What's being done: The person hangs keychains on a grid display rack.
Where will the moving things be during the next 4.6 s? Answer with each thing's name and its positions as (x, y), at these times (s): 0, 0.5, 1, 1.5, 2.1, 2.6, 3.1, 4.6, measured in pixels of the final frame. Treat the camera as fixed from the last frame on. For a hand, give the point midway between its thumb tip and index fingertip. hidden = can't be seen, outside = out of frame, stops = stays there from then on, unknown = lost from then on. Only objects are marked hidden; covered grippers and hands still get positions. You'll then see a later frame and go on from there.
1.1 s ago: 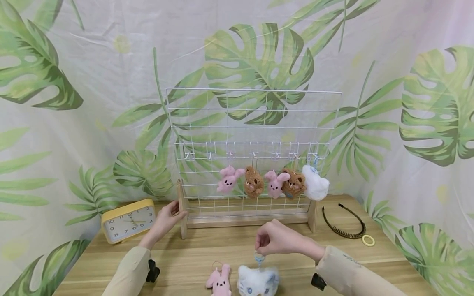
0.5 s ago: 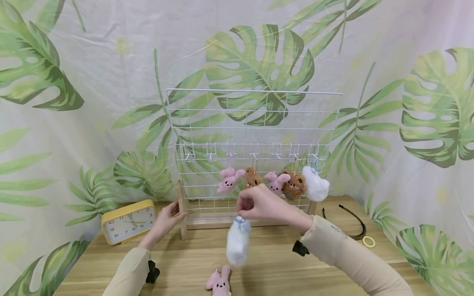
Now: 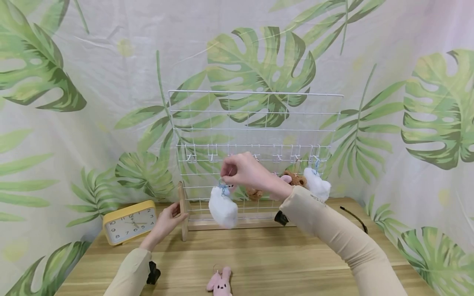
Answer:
white plush cat keychain: (223, 206) (216, 194) (213, 186) stops
pink plush bunny keychain: (221, 284) (221, 284) (221, 284) (221, 284) (221, 284) (221, 284) (221, 284) (215, 240)
right hand: (215, 179) (207, 165) (204, 158) (205, 157) (206, 158) (213, 197) (215, 257) (207, 216)

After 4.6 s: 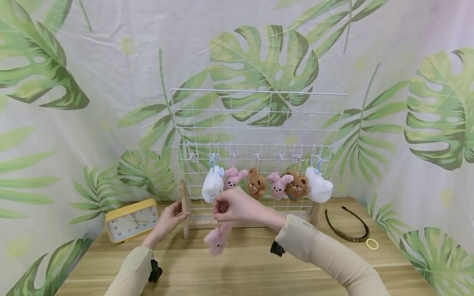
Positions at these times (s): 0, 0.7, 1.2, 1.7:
pink plush bunny keychain: (217, 239) (187, 197) (193, 185) (193, 183)
right hand: (209, 215) (180, 164) (183, 156) (187, 156)

